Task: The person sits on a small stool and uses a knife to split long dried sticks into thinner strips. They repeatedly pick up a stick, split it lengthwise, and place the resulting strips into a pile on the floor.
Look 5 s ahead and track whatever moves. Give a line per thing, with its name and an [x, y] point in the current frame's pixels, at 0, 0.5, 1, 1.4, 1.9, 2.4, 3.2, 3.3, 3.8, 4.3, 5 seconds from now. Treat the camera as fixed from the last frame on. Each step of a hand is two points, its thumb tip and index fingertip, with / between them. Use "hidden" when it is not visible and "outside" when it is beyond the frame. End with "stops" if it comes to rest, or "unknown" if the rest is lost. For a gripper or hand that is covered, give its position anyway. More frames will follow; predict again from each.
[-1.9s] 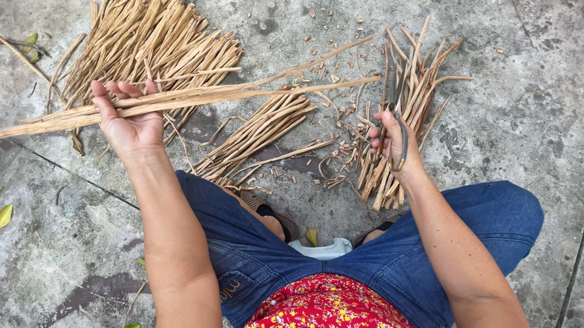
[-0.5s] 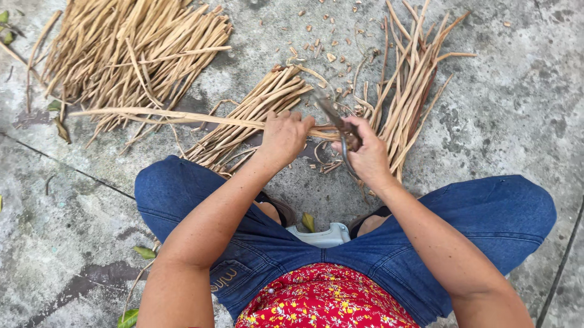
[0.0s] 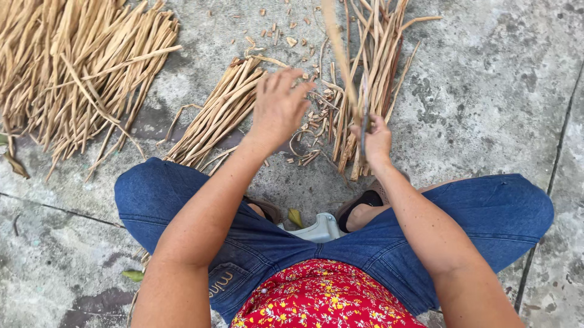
large metal scissors: [365, 118] [392, 141] [385, 121] [380, 117] [377, 113] [410, 72] [419, 64] [409, 67] [494, 46] [380, 112] [348, 108]
bunch of long dried stalks: [340, 55] [388, 87] hidden hidden hidden hidden hidden hidden hidden hidden hidden
pair of pale dried stalks: hidden hidden hidden hidden [277, 147] [310, 82] [301, 120] [298, 123] [254, 49] [128, 63] [143, 65]
left hand: [306, 102]/[309, 89] [263, 113]/[258, 105] [252, 138]/[249, 132] [274, 151]/[259, 134] [287, 128]/[288, 126] [320, 80]/[324, 82] [327, 132]/[325, 134] [326, 132]/[317, 129] [257, 59]/[268, 62] [109, 62]/[116, 47] [138, 65]/[146, 55]
right hand: [352, 127]/[359, 120] [383, 141]/[391, 140] [373, 128]/[381, 124] [368, 129]/[376, 123] [365, 124]/[373, 118] [385, 88]/[397, 73] [371, 95]/[391, 68] [369, 91]/[389, 67] [453, 55]/[464, 37] [360, 121]/[357, 109] [335, 115]/[330, 116]

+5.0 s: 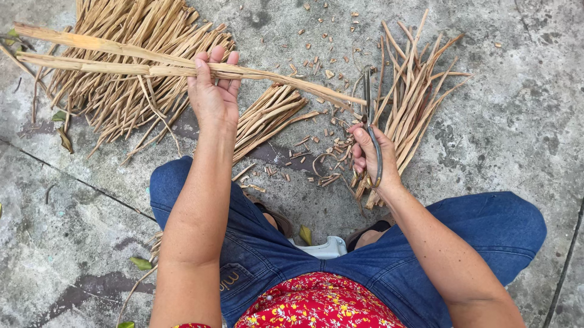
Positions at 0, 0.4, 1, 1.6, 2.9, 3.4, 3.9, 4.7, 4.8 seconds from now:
large metal scissors: [369, 128] [350, 147] [356, 132] [355, 134] [410, 149] [393, 134] [386, 137] [406, 107] [418, 103]
pair of pale dried stalks: [192, 67] [180, 71] [198, 73] [246, 24] [397, 120] hidden hidden hidden hidden
left hand: [195, 62]/[202, 56] [174, 63]/[182, 55] [200, 67]/[208, 60] [233, 77]/[234, 76] [254, 115]/[253, 107] [268, 146]/[266, 142] [270, 147]/[265, 144] [310, 78]/[318, 81] [311, 82]/[320, 82]
right hand: [356, 131]/[350, 133] [338, 153]/[338, 147] [338, 141]/[345, 132] [339, 143]/[355, 121] [402, 149]/[411, 150] [378, 142]/[390, 137] [372, 146]/[383, 140] [385, 117]/[397, 110] [395, 115]/[407, 105]

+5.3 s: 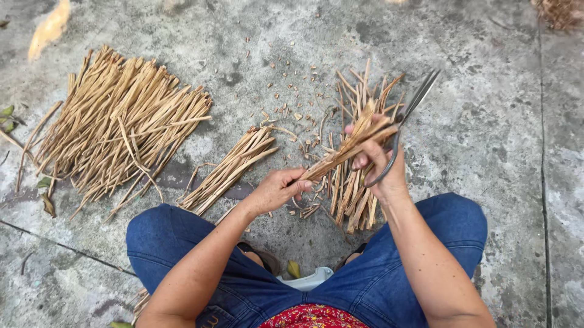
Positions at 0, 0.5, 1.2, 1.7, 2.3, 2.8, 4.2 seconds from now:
large metal scissors: [398, 123] [373, 134] [364, 144] [348, 151] [342, 153] [340, 153] [352, 145]
bunch of reddish-brown dried stalks: [299, 180] [307, 174] [278, 146] [272, 141] [276, 148] [273, 146] [272, 152]
left hand: [311, 184]/[309, 188] [321, 175]/[326, 171] [287, 147]/[291, 148] [278, 144]/[281, 139] [281, 152]/[278, 143] [278, 149]/[275, 142] [278, 157]/[280, 156]
right hand: [368, 141]/[374, 121] [336, 155]/[346, 133] [340, 152]/[350, 125] [331, 172]/[340, 148] [325, 171]/[335, 153] [325, 170]/[334, 154] [336, 160]/[342, 148]

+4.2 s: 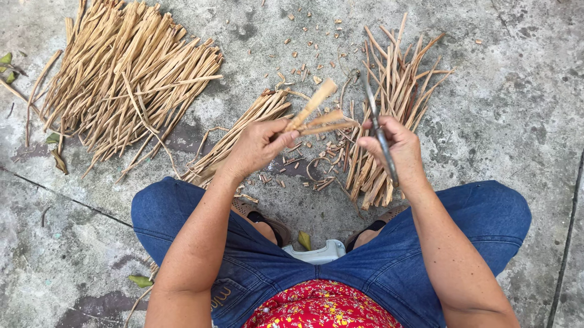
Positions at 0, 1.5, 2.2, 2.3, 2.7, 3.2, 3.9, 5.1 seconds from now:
large metal scissors: [377, 126] [360, 131] [368, 120] [370, 117] [379, 115] [502, 83] [349, 146] [364, 130]
bunch of reddish-brown dried stalks: [288, 129] [280, 124] [287, 124] [310, 141] [329, 156] [277, 80] [177, 94] [174, 100]
left hand: [295, 136]/[297, 134] [297, 129]/[294, 120] [303, 126]/[302, 126] [323, 148]/[314, 134] [342, 161]/[333, 147] [278, 100]/[284, 106] [158, 84]/[175, 82] [164, 88]/[182, 88]
right hand: [357, 142]/[365, 129] [339, 154]/[355, 120] [347, 143]/[353, 121] [346, 143]/[353, 118] [350, 134]/[357, 118] [475, 98]/[478, 80] [336, 157]/[337, 146] [349, 138]/[346, 135]

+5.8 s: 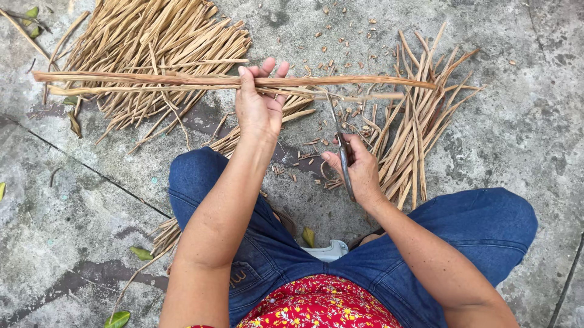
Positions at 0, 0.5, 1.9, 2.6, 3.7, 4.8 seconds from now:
large metal scissors: [341, 143] [348, 131] [360, 138] [350, 148] [433, 104] [429, 111]
bunch of reddish-brown dried stalks: [233, 82] [249, 86] [205, 50] [320, 121] hidden hidden
left hand: [239, 69]/[258, 73] [254, 74]/[270, 79] [215, 70]/[218, 52] [317, 114]/[330, 108] [261, 135]/[260, 127] [323, 72]/[330, 80]
right hand: [324, 155]/[335, 143] [329, 144]/[345, 127] [346, 143]/[363, 119] [338, 155]/[347, 146] [417, 108]/[421, 110] [409, 120]/[412, 110]

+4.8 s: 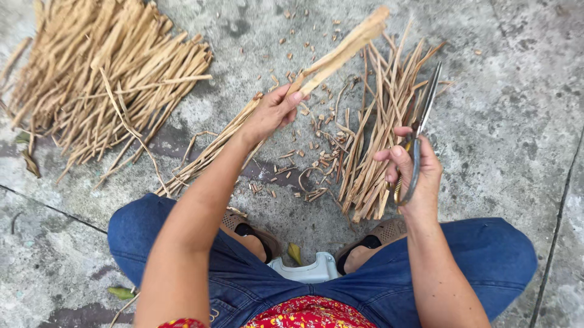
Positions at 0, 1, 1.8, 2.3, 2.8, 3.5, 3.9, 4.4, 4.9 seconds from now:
large metal scissors: [415, 135] [398, 147] [371, 163] [374, 165] [368, 160] [403, 142] [497, 144] [401, 155] [339, 172]
pair of light tan dried stalks: [294, 91] [305, 150] [297, 158] [286, 140] [290, 148] [334, 171] [335, 161] [168, 88] [171, 101]
left hand: [300, 94]/[309, 100] [321, 151]/[330, 137] [317, 164]/[321, 146] [302, 139]/[308, 134] [308, 146]/[311, 145] [352, 181]/[340, 167] [307, 169]/[302, 166] [193, 75]/[211, 77] [191, 85]/[210, 84]
right hand: [395, 146]/[398, 132] [369, 161]/[386, 134] [349, 180]/[361, 155] [351, 177]/[363, 149] [344, 180]/[357, 151] [360, 161]/[366, 146] [444, 149]/[455, 132] [376, 165]/[379, 151] [320, 181]/[327, 167]

